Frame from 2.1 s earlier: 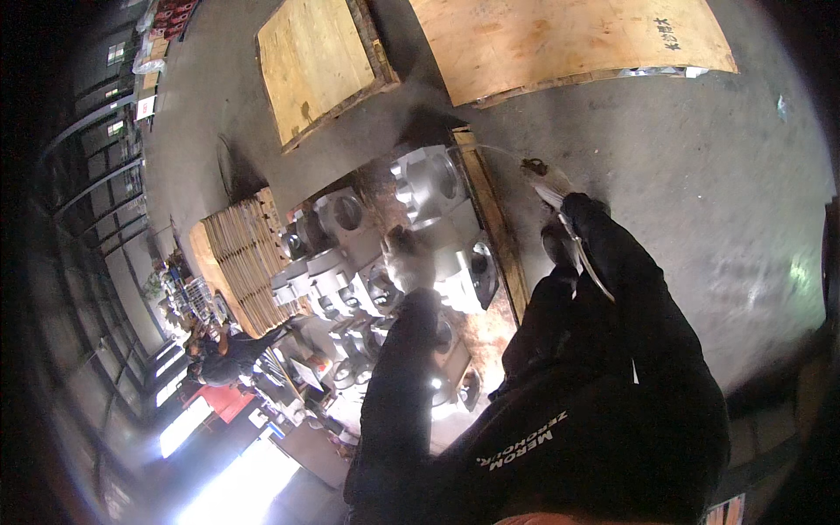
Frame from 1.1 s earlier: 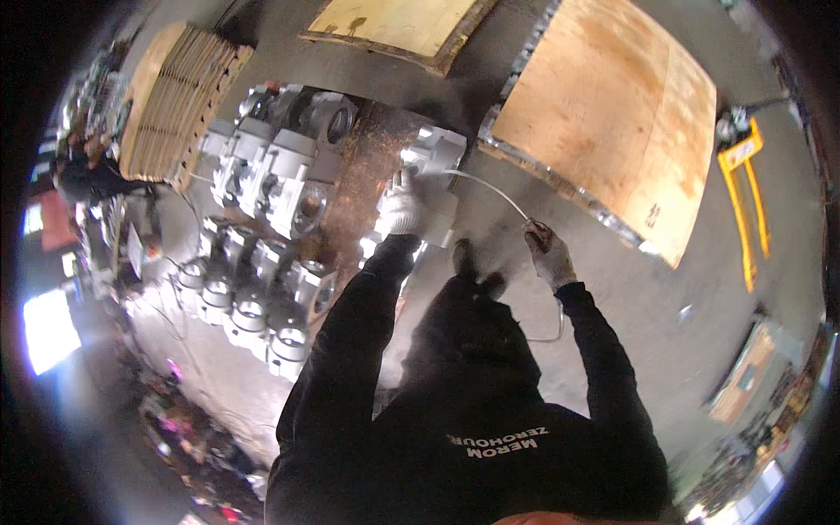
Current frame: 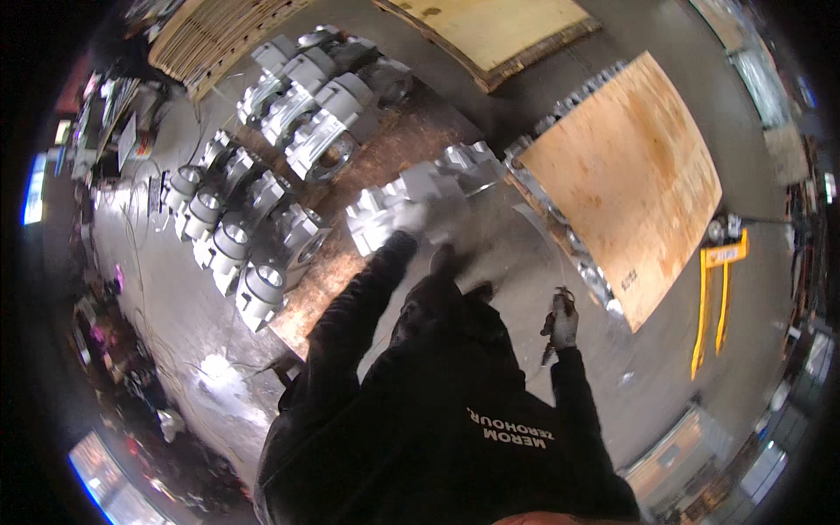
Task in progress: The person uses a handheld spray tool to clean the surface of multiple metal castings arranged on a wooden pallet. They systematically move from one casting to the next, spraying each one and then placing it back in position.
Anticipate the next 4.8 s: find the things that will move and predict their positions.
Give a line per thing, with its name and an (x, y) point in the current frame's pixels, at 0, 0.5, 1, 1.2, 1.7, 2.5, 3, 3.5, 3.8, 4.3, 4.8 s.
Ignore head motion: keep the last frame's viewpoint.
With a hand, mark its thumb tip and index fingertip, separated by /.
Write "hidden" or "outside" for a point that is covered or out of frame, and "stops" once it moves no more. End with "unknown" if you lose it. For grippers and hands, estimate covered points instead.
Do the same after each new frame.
air blow gun with long curved nozzle: (562, 297) (548, 267) (485, 293) (488, 294) (492, 293) (485, 299) (533, 333) (536, 329) (528, 309) (536, 311) (529, 307)
large silver metal casting: (423, 197) (416, 219) (401, 215) (416, 217) (420, 217) (413, 209) (410, 208) (411, 207) (395, 205) (408, 214) (408, 212)
left hand: (428, 204)/(422, 205) (387, 220)/(374, 187) (370, 247)/(378, 193) (374, 246)/(385, 191) (383, 245)/(392, 193) (379, 240)/(390, 186) (383, 237)/(396, 181) (363, 226)/(376, 183) (344, 205)/(363, 181) (357, 247)/(358, 187) (355, 250)/(359, 185)
right hand: (552, 298)/(548, 303) (531, 278)/(526, 279) (486, 296)/(480, 294) (485, 295)/(476, 300) (489, 291)/(482, 295) (480, 316)/(485, 307) (515, 339)/(513, 334) (534, 327)/(526, 341) (527, 308)/(520, 326) (532, 311)/(526, 329) (524, 307)/(519, 323)

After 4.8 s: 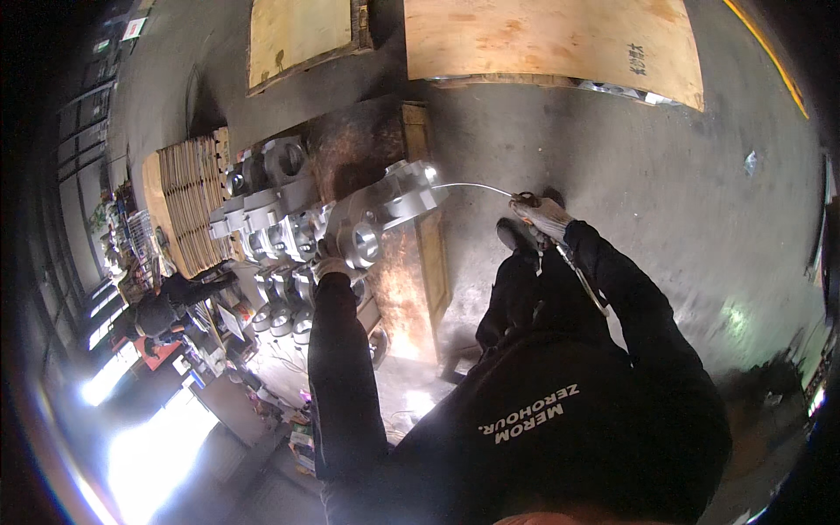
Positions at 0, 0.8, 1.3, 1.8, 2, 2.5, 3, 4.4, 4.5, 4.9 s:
air blow gun with long curved nozzle: (521, 199) (521, 191) (508, 190) (510, 179) (504, 175) (545, 204) (539, 200) (497, 247) (492, 258) (476, 258)
large silver metal casting: (377, 213) (378, 216) (376, 220) (378, 213) (377, 217) (373, 218) (357, 218) (365, 205) stops
left hand: (366, 275)/(325, 235) (362, 280)/(323, 240) (360, 281)/(321, 242) (371, 273)/(331, 238) (370, 275)/(329, 238) (372, 262)/(332, 232) (311, 251)/(304, 252) (337, 226)/(304, 220) (337, 224)/(305, 219) (341, 219)/(305, 214)
right hand: (514, 205)/(527, 222) (513, 194)/(529, 210) (510, 197)/(507, 192) (507, 188)/(507, 180) (501, 186)/(500, 178) (539, 213)/(544, 219) (520, 207)/(518, 201) (489, 255)/(494, 264) (485, 259)/(490, 262) (472, 259)/(477, 271)

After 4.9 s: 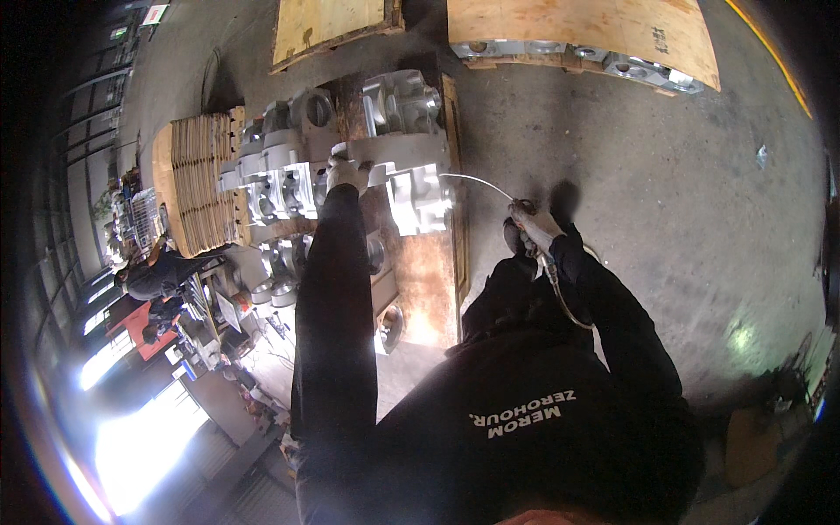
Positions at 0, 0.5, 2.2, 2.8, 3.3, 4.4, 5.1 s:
air blow gun with long curved nozzle: (520, 207) (539, 226) (526, 239) (546, 212) (518, 170) (521, 143) (490, 104)
left hand: (372, 164)/(331, 159) (374, 158)/(342, 140) (361, 158)/(326, 146) (367, 158)/(332, 144) (366, 165)/(336, 147) (371, 170)/(329, 161) (366, 175)/(320, 169)
right hand: (516, 207)/(520, 223) (532, 228)/(533, 226) (532, 243)/(531, 236) (534, 229)/(535, 221) (515, 173)/(517, 166) (516, 143)/(518, 154) (488, 114)/(496, 109)

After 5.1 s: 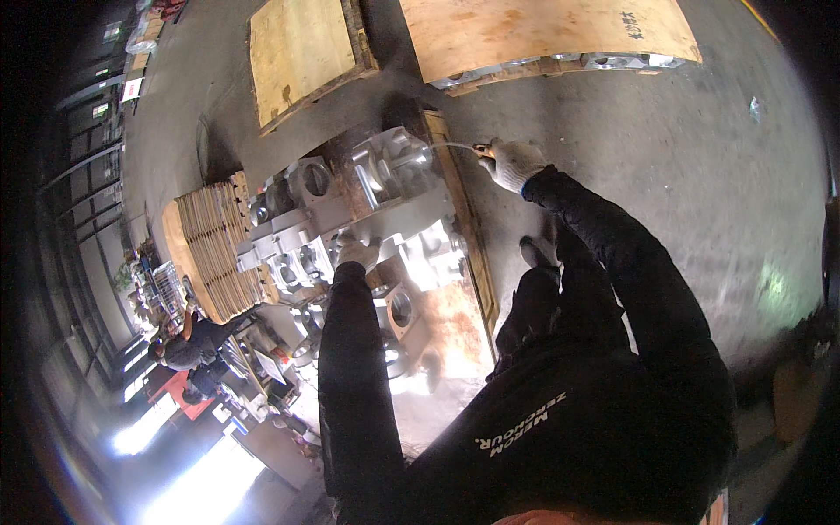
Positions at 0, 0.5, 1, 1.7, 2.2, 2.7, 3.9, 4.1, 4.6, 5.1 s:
air blow gun with long curved nozzle: (483, 150) (491, 135) (531, 146) (529, 160) (541, 177) (534, 160) (502, 210) (502, 214) (511, 215) (499, 234)
large silver metal casting: (406, 213) (402, 214) (406, 209) (404, 213) (418, 208) (421, 202) (405, 198) stops
left hand: (379, 237)/(334, 236) (379, 239)/(343, 237) (383, 233)/(342, 231) (368, 254)/(390, 236) (381, 244)/(398, 225) (372, 218)/(374, 219) (378, 222)/(341, 181) (377, 220)/(341, 179) stops
right hand: (483, 162)/(490, 153) (489, 151)/(492, 142) (525, 162)/(523, 163) (532, 160)/(531, 156) (543, 176)/(542, 169) (534, 161)/(536, 161) (493, 218)/(502, 228) (495, 220)/(502, 233) (500, 224)/(503, 230) (490, 242)/(502, 257)

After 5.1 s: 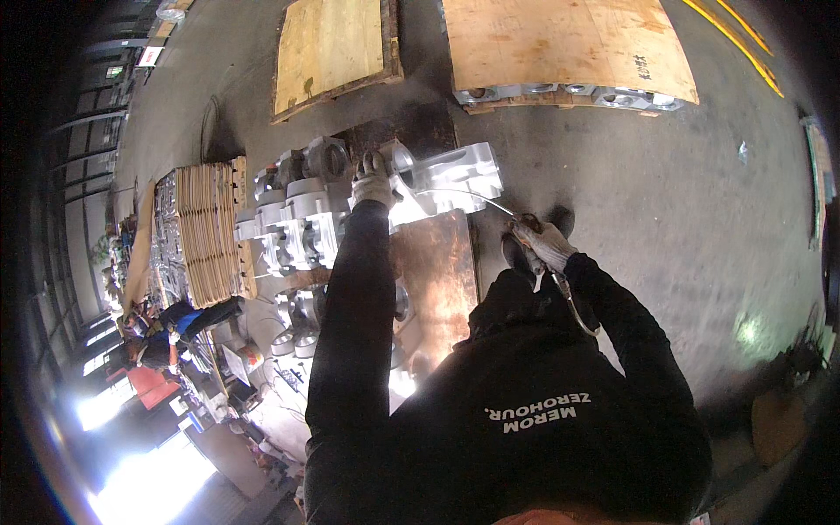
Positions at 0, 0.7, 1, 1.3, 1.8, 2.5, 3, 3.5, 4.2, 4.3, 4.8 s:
air blow gun with long curved nozzle: (522, 220) (530, 219) (514, 201) (501, 194) (546, 186) (497, 164) (526, 189) (505, 185) (499, 174) (537, 167) (552, 164)
right hand: (514, 226)/(522, 244) (528, 228)/(525, 231) (513, 208)/(518, 223) (499, 200)/(505, 215) (528, 189)/(531, 203) (489, 166)/(504, 188) (511, 192)/(514, 202) (496, 186)/(511, 204) (508, 183)/(519, 174) (535, 182)/(547, 171) (545, 181)/(559, 169)

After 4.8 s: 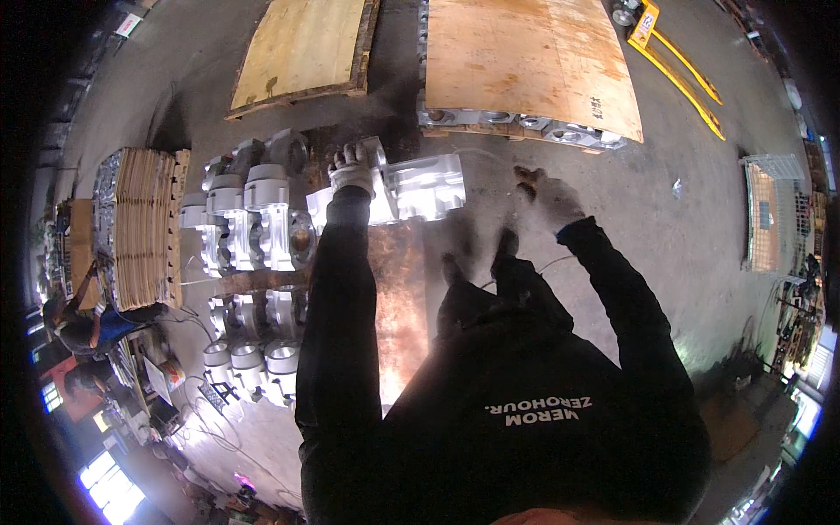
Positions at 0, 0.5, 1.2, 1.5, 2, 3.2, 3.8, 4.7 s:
air blow gun with long curved nozzle: (525, 176) (545, 195) (538, 206) (533, 214) (527, 212) (516, 201) (534, 197) (570, 239)
large silver metal casting: (390, 189) (393, 190) (382, 197) (387, 194) (385, 197) (378, 196) (388, 192) (386, 206)
left hand: (373, 189)/(355, 142) (380, 191)/(343, 149) (356, 208)/(319, 182) (370, 197)/(327, 181) (360, 206)/(317, 194) (350, 207)/(306, 196) (363, 201)/(322, 191) (327, 177)/(323, 186)
right hand: (519, 190)/(529, 181) (545, 208)/(541, 203) (535, 207)/(545, 226) (534, 215)/(539, 231) (523, 213)/(528, 231) (518, 206)/(519, 203) (528, 201)/(525, 200) (562, 240)/(559, 242)

